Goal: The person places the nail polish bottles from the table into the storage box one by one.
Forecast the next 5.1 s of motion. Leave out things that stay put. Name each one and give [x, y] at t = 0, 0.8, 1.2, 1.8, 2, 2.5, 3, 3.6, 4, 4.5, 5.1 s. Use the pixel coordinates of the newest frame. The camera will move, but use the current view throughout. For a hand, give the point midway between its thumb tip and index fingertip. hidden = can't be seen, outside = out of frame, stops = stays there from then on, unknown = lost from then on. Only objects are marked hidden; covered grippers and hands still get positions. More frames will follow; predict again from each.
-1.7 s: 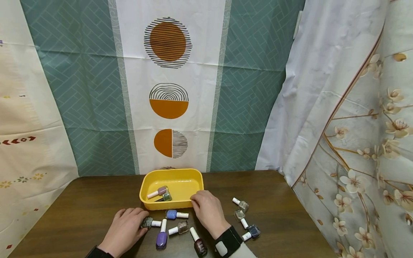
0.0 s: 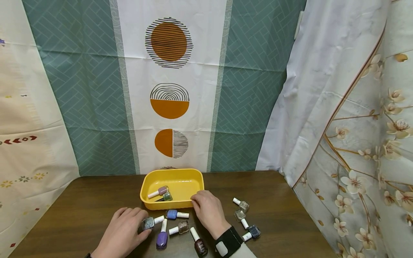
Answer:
gray-green glitter nail polish bottle with white cap: [152, 222] [158, 213] [161, 203] [162, 190] [161, 189] [161, 188] [163, 188] [164, 189] [164, 190] [163, 191] hidden
left hand: [147, 228] [151, 219] [154, 209] [156, 196] [156, 193] [156, 192] [157, 193] [158, 194] [158, 195] [160, 193] [161, 188]

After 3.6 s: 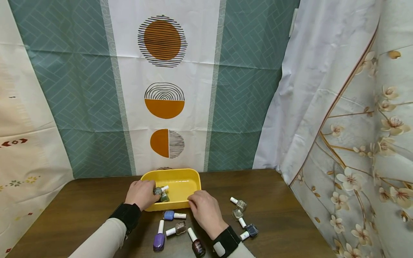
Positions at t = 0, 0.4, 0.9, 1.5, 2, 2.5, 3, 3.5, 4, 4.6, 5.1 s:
gray-green glitter nail polish bottle with white cap: [160, 190] [160, 191] [159, 192] hidden hidden hidden hidden [152, 200] stops
left hand: [154, 195] [154, 196] [156, 194] [157, 189] [158, 187] [160, 191] [160, 201] [159, 215] [161, 224] [159, 229] [155, 236]

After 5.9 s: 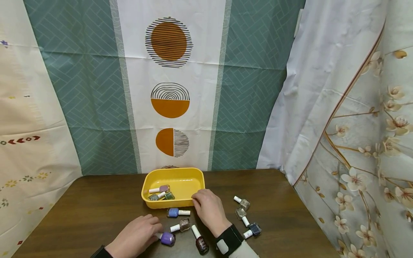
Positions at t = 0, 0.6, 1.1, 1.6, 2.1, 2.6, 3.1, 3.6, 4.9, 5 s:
purple nail polish bottle: [166, 238] [166, 240] [166, 235] [166, 227] [167, 213] [169, 203] [169, 195] [169, 190] [168, 187] [168, 187]
left hand: [157, 239] [157, 241] [157, 239] [158, 233] [158, 219] [161, 209] [162, 201] [163, 195] [161, 192] [161, 192]

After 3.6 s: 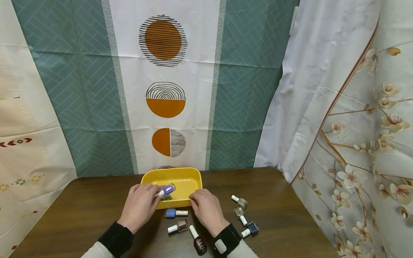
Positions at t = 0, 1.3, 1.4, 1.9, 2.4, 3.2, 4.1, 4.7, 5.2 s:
left hand: [160, 196] [158, 193] [158, 193] [157, 192] [157, 193] [157, 194] [167, 197] [166, 213] [167, 217]

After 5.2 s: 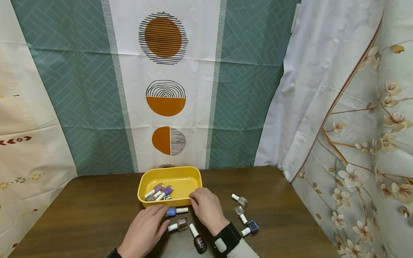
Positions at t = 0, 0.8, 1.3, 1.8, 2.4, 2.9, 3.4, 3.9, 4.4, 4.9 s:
light blue nail polish bottle: [175, 211] [175, 211] [175, 211] [176, 212] [176, 213] [175, 214] [173, 217] [171, 217] [170, 212] [168, 204]
left hand: [167, 216] [169, 216] [170, 215] [168, 218] [167, 219] [167, 219] [166, 222] [164, 223] [163, 218] [161, 209]

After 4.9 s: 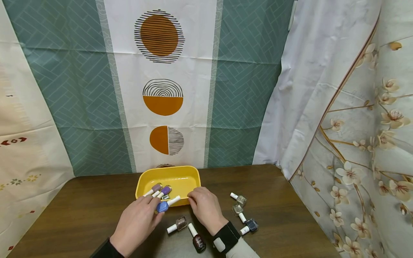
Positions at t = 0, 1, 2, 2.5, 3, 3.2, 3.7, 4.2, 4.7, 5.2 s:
light blue nail polish bottle: [166, 204] [161, 188] [160, 183] stops
left hand: [159, 210] [154, 194] [152, 188] [152, 187] [152, 187] [152, 187] [153, 187] [153, 186] [153, 184] [155, 183]

